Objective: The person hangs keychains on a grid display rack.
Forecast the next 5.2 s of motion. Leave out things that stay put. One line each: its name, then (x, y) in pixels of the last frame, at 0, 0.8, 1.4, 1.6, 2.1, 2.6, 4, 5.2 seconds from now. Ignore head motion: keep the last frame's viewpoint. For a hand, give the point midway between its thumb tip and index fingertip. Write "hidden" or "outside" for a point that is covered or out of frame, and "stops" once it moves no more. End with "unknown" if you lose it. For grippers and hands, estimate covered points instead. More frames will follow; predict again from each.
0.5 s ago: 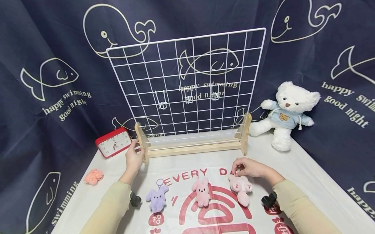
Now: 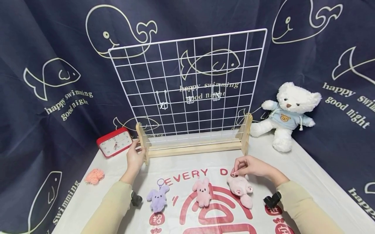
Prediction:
pale pink plush cat keychain: (240, 187) (235, 174) (227, 161) (225, 153) (225, 136) (225, 127) (219, 115) (218, 113)
right hand: (240, 174) (236, 157) (232, 145) (231, 138) (230, 121) (230, 109) (224, 98) (225, 96)

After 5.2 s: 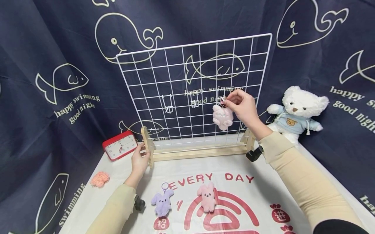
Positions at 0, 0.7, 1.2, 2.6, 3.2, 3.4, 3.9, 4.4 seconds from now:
right hand: (230, 99) (239, 104) (242, 119) (207, 172) stops

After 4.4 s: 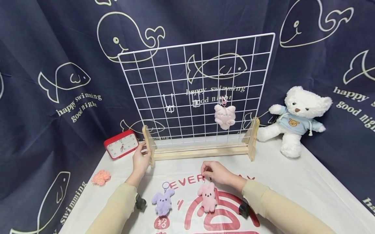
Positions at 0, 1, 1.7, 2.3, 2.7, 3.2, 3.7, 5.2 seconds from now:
pink plush bunny keychain: (208, 196) (208, 188) (206, 179) (203, 164) (202, 159) (200, 149) (198, 143) (198, 127)
right hand: (206, 174) (205, 163) (205, 156) (203, 147) (203, 140) (202, 128) (201, 120) (201, 103)

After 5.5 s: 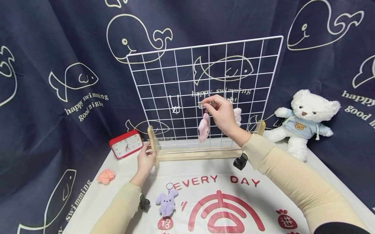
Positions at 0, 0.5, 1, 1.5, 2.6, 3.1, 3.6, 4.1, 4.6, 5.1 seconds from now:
right hand: (207, 103) (207, 103) (207, 102) (208, 101) (202, 129) (182, 164) (172, 183) (171, 185) (171, 187) (172, 188)

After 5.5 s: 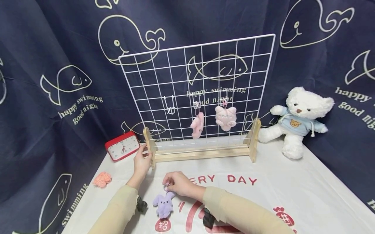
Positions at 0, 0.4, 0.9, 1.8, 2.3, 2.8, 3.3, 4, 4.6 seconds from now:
purple plush bunny keychain: (164, 205) (164, 204) (164, 204) (167, 196) (169, 188) (171, 172) (170, 164) (170, 154) (170, 144)
right hand: (168, 188) (170, 186) (170, 182) (169, 175) (170, 170) (172, 160) (172, 149) (171, 137) (172, 125)

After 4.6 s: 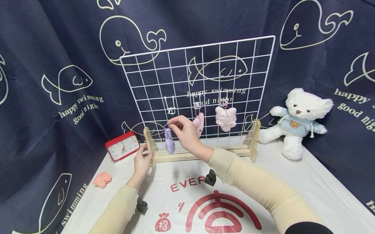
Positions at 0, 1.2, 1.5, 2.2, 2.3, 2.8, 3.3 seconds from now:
purple plush bunny keychain: (170, 144) (170, 132) (170, 130) (169, 128) stops
right hand: (172, 125) (174, 112) (175, 112) (176, 109) (176, 109) (177, 109) (176, 112)

